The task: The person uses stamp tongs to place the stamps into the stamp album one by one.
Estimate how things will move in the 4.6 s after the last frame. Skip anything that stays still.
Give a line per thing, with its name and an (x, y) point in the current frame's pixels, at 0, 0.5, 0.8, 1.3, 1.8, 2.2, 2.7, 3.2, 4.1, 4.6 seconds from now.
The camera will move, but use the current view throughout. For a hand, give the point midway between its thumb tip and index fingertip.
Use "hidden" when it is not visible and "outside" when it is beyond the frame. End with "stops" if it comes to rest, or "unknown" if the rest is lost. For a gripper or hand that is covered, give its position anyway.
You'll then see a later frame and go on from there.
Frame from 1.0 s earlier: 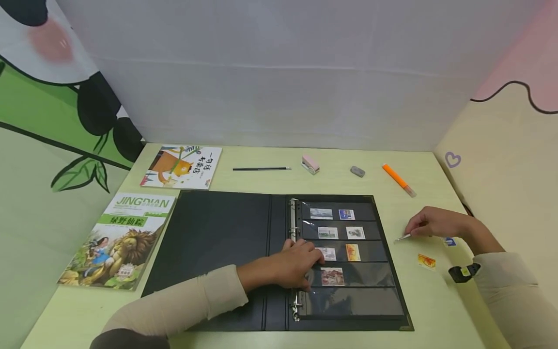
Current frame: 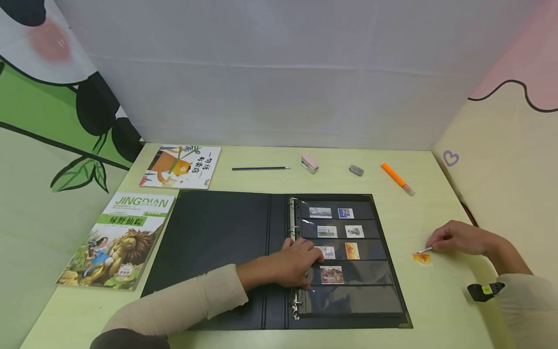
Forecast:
metal stamp tongs: (426, 250) (395, 229) (372, 235) (366, 255) (367, 262) (368, 263) (374, 250) (415, 229) (464, 235) (460, 237)
yellow and red stamp: (422, 258) (387, 240) (366, 247) (361, 268) (364, 277) stops
left hand: (308, 274) (308, 274) (308, 275) (308, 275) (308, 275) (308, 275) (312, 274) (314, 288) (312, 304) (311, 301)
right hand: (420, 246) (388, 228) (365, 233) (360, 251) (361, 258) (363, 259) (370, 245) (411, 228) (459, 234) (455, 237)

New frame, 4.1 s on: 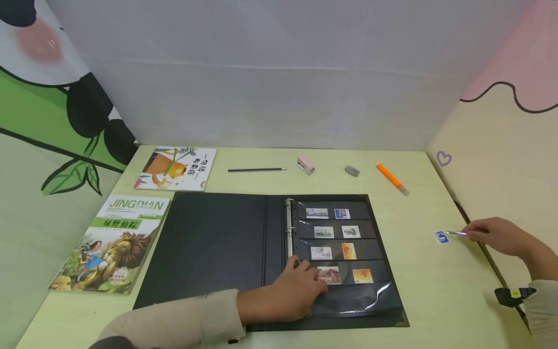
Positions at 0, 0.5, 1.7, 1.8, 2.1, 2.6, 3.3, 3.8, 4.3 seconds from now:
metal stamp tongs: (458, 234) (454, 236) (376, 231) (369, 235) (352, 249) (343, 277) (348, 287) (355, 242) (388, 210)
blue and white stamp: (441, 237) (441, 237) (368, 239) (360, 245) (346, 261) (340, 292) (343, 303) stops
right hand: (453, 233) (449, 236) (371, 230) (363, 233) (346, 246) (335, 273) (340, 285) (349, 240) (385, 212)

